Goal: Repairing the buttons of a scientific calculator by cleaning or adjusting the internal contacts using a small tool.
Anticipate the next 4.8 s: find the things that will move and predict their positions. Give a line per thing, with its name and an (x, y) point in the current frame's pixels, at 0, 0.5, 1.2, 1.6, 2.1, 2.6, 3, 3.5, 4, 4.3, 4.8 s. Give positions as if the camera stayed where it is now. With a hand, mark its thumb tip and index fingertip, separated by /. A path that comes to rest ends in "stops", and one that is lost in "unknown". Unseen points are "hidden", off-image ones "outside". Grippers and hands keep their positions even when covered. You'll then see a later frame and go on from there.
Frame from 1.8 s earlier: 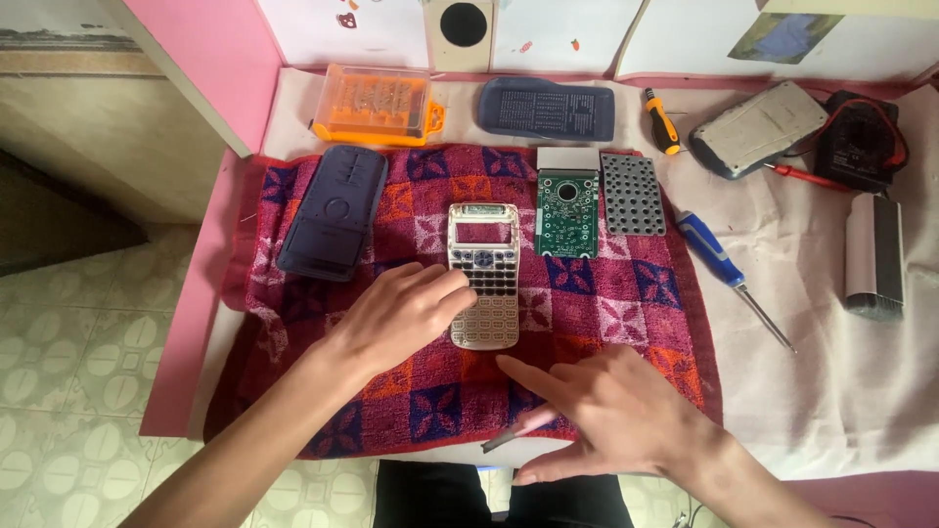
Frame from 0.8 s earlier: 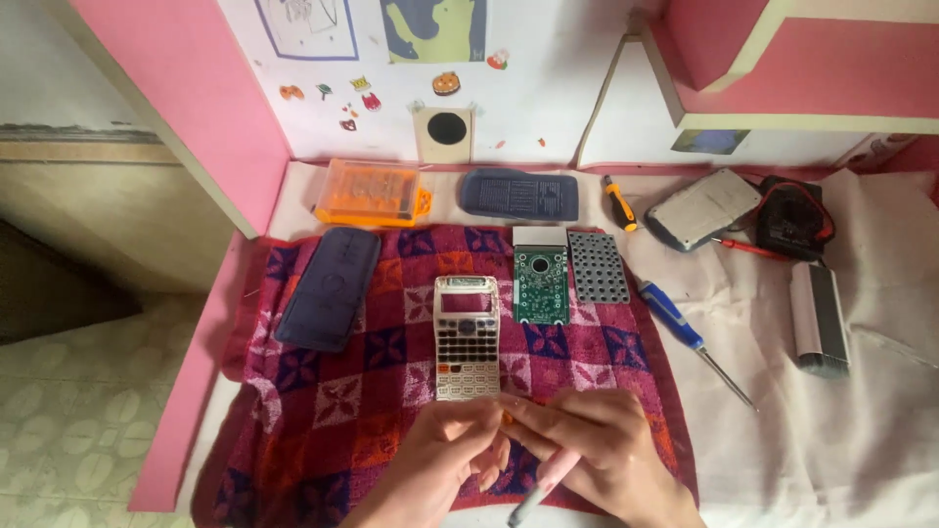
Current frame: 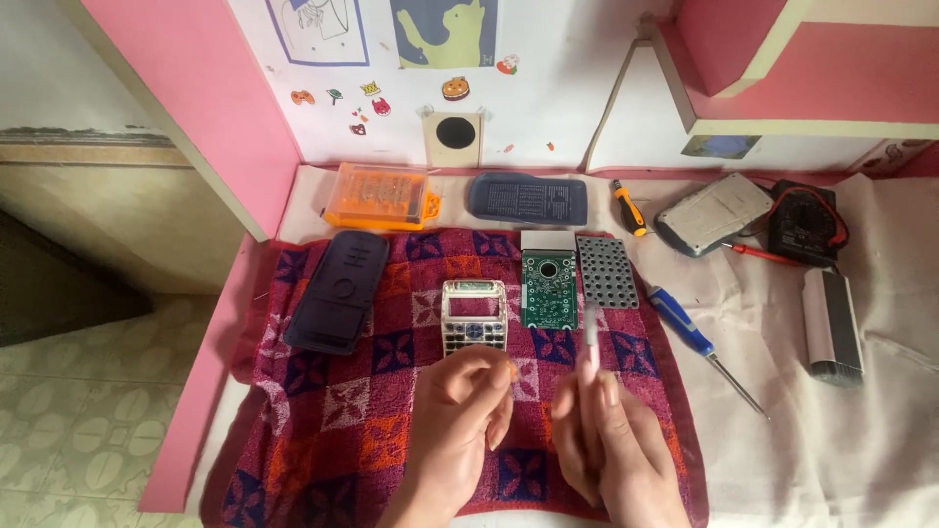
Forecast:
small pink-handled brush: (590, 367) (540, 390) (527, 404) (518, 410) (628, 402) (634, 417) (650, 420) (630, 431) (566, 394) (542, 399) (544, 401)
orange calculator key: (515, 374) hidden hidden hidden hidden hidden hidden hidden (461, 372) stops
left hand: (510, 373)/(514, 373) (535, 379)/(542, 382) (512, 373)/(519, 390) (498, 369)/(504, 381) (462, 388)/(460, 375) (468, 382)/(458, 364) (466, 383)/(461, 369) (455, 390)/(466, 372) (439, 377)/(449, 368) (445, 376)/(453, 371) (433, 373)/(448, 373)
right hand: (601, 379)/(550, 418) (550, 427)/(546, 428) (524, 459)/(549, 411) (537, 457)/(551, 405) (632, 406)/(609, 456) (637, 420)/(618, 464) (653, 424)/(634, 471) (631, 431)/(621, 486) (572, 410)/(560, 435) (554, 417)/(543, 431) (553, 418)/(541, 433)

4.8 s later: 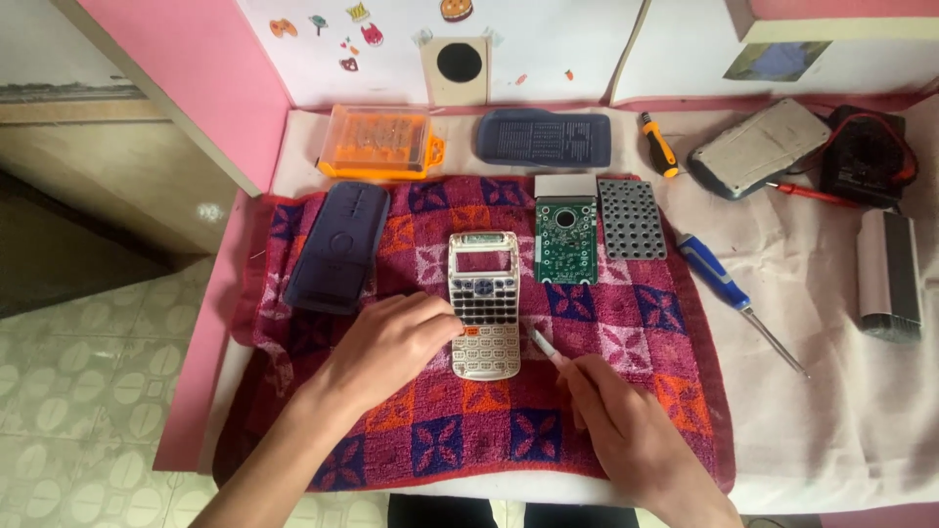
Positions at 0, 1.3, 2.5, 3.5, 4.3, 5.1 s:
small pink-handled brush: (559, 359) (607, 352) (623, 414) (600, 477) (592, 489) (612, 400)
orange calculator key: hidden (516, 383) (461, 328) (463, 332) hidden (458, 332)
left hand: (440, 330)/(455, 331) (514, 387)/(525, 395) (466, 336)/(459, 318) (459, 352)/(458, 328) (464, 354)/(464, 331) (452, 368)/(454, 344)
right hand: (569, 377)/(556, 392) (581, 403)/(552, 377) (636, 422)/(634, 482) (614, 490)/outside (605, 499)/outside (621, 418)/(612, 445)

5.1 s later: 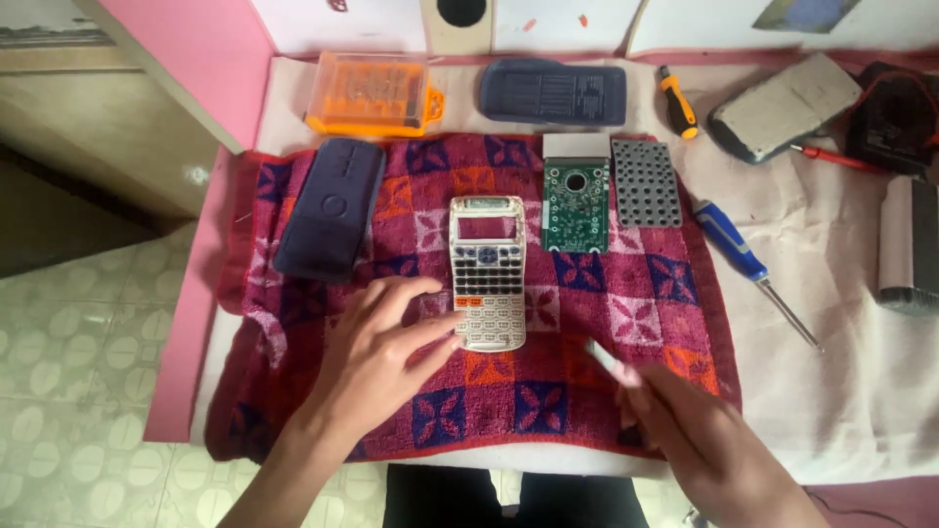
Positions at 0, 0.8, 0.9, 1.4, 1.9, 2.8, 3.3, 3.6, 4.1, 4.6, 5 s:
small pink-handled brush: (625, 374) (556, 423) (547, 423) (525, 433) (529, 433) (629, 382) (630, 399) (573, 403) (551, 426) (557, 479) (547, 471)
white calculator key: (462, 314) (462, 314) (462, 314) hidden hidden (543, 399) (544, 436) (523, 378) (529, 405) (519, 419) (509, 432)
left hand: (457, 340)/(459, 316) (460, 380)/(460, 324) (460, 387)/(459, 329) (449, 318)/(456, 313) (446, 314)/(458, 313) (538, 395)/(548, 397) (544, 425)/(556, 437) (521, 385)/(535, 391) (535, 415)/(547, 415) (546, 464)/(548, 445) (523, 439)/(530, 431)
right hand: (635, 393)/(623, 420) (552, 442)/(533, 360) (541, 444)/(525, 353) (519, 449)/(518, 351) (518, 450)/(521, 349) (551, 396)/(587, 426) (564, 424)/(566, 396) (584, 417)/(535, 449) (570, 471)/(541, 456) (568, 492)/outside (554, 490)/outside

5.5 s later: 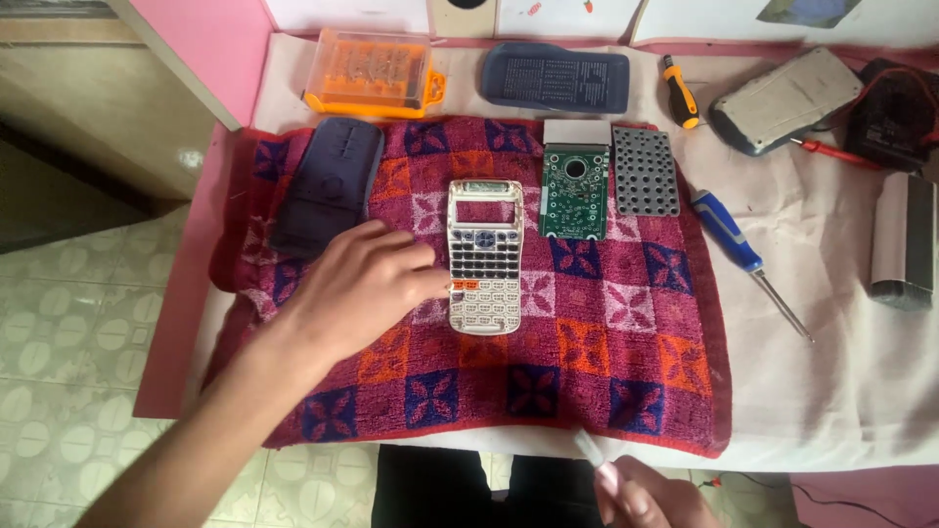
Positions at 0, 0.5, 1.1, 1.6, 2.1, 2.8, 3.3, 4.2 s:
small pink-handled brush: (606, 471) (597, 506) (595, 517) (603, 511) (612, 499) (603, 456) (600, 422) (573, 400)
white calculator key: (471, 296) (471, 296) (471, 296) (471, 296) (471, 296) hidden hidden (535, 484)
left hand: (422, 286)/(438, 287) (426, 291)/(460, 276) (451, 296)/(453, 295) (445, 296)/(461, 291) (429, 312)/(456, 298) (468, 302)/(471, 300) (469, 298)/(466, 291) (531, 465)/(524, 468)
right hand: (613, 485)/(600, 521) (598, 513)/(585, 497) (589, 516)/(596, 523) (602, 510)/(587, 489) (609, 496)/(609, 509) (615, 465)/(601, 495) (614, 433)/(605, 474) (526, 442)/(541, 447)

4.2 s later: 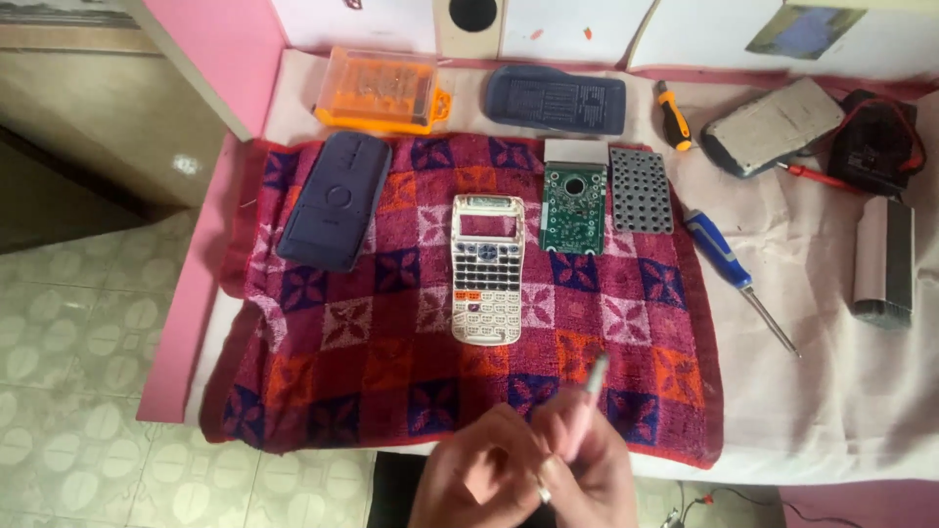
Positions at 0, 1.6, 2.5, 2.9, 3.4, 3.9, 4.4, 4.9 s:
small pink-handled brush: (581, 411) (521, 398) hidden hidden (485, 339) (478, 322) (479, 331) (480, 339)
white calculator key: (544, 493) (499, 350) hidden hidden hidden (468, 299) stops
left hand: (544, 471)/(536, 475) (500, 353)/(523, 377) (538, 509)/(538, 494) (520, 476)/(511, 472) (417, 326)/(413, 297) (430, 325)/(433, 303) (439, 322)/(436, 301) (444, 325)/(448, 291)
right hand: (537, 450)/(550, 456) (527, 435)/(535, 408) unknown

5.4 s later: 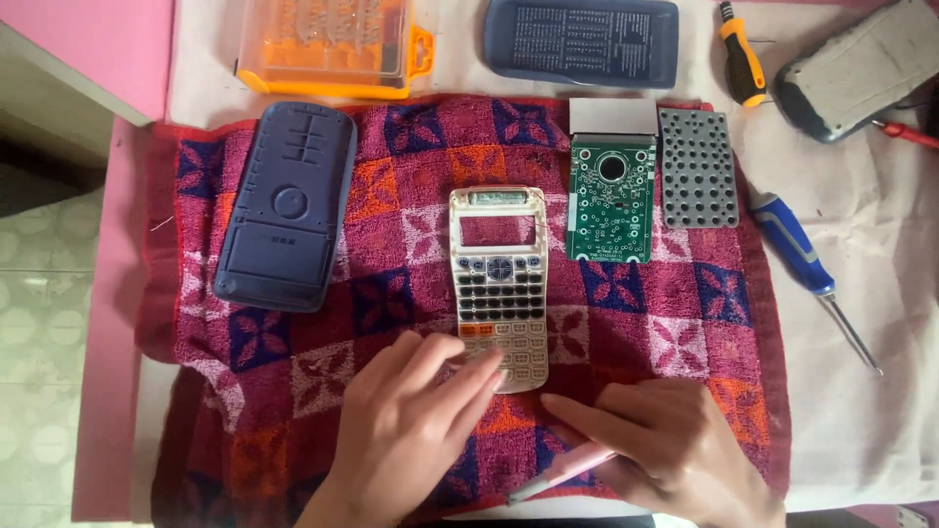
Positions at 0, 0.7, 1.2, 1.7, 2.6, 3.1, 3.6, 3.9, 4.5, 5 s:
left hand: (493, 373)/(494, 357) (504, 354)/(504, 361) (502, 358)/(505, 358) (504, 363)/(513, 356) (511, 354)/(502, 346) (505, 345)/(498, 339) (501, 354)/(502, 343) (497, 354)/(496, 335) (472, 390)/(488, 358) (509, 386)/(511, 353)

